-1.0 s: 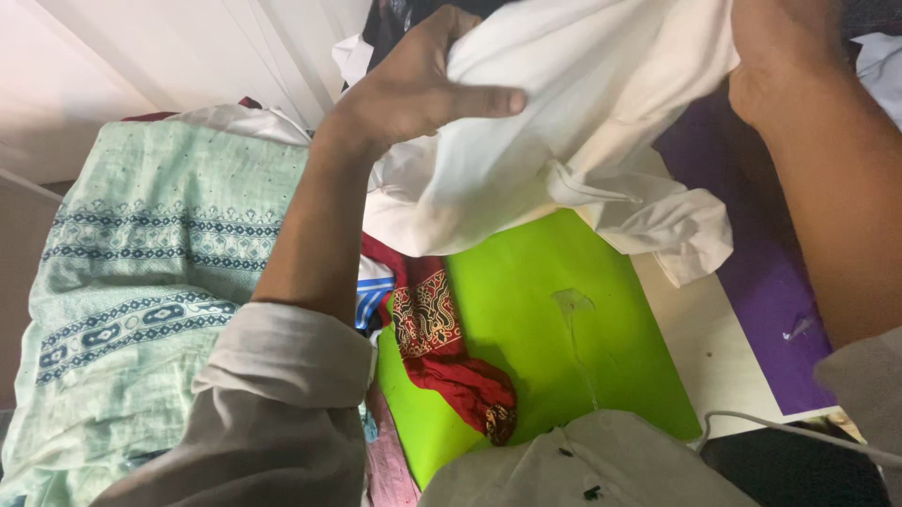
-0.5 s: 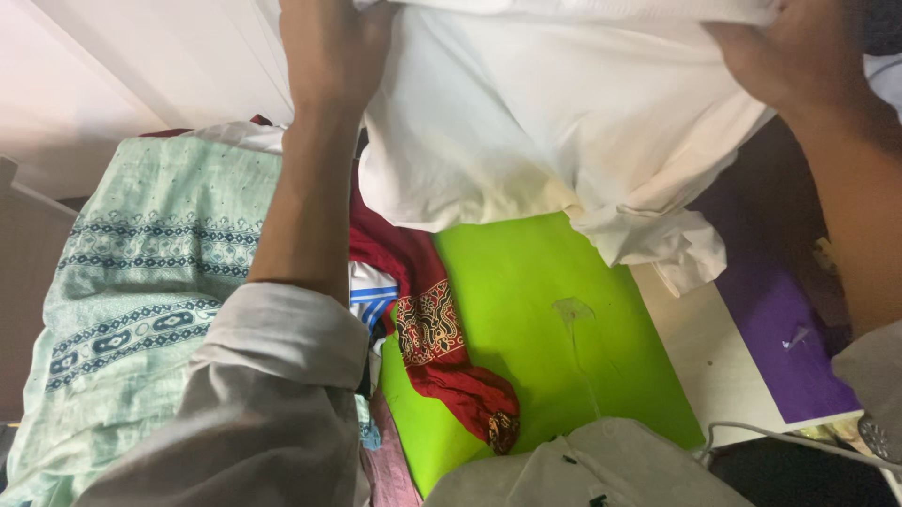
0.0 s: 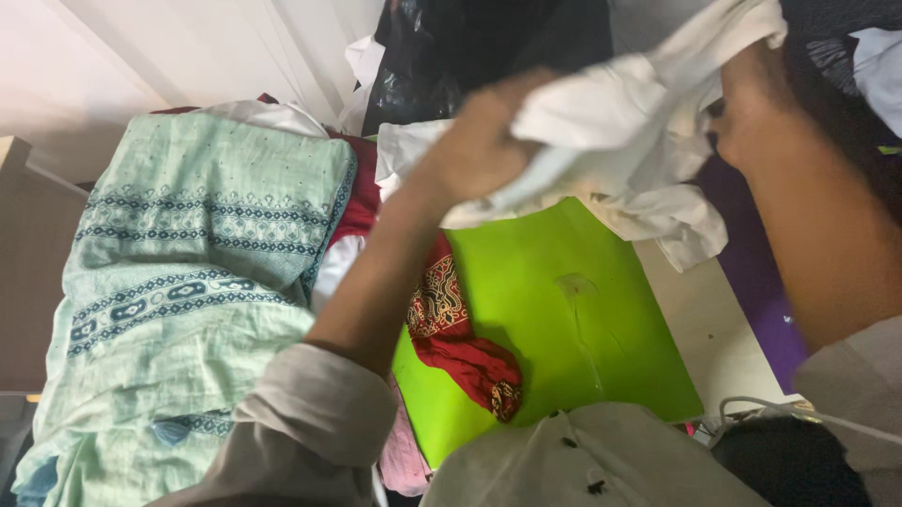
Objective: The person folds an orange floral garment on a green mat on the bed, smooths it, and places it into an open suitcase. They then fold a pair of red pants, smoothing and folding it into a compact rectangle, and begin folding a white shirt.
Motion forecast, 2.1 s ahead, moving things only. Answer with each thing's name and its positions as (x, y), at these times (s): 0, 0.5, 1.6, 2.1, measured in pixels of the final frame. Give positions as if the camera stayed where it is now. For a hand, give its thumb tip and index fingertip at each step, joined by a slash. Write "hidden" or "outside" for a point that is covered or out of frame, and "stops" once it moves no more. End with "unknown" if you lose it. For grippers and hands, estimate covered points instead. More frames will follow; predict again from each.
white shirt: (606, 141) (650, 203) (589, 220) (589, 159)
left hand: (551, 137)/(571, 73) (542, 85)/(544, 73) (514, 56)/(529, 37) outside
right hand: (673, 39)/(677, 40) (660, 111)/(640, 127) (684, 111)/(638, 145) (727, 111)/(725, 95)

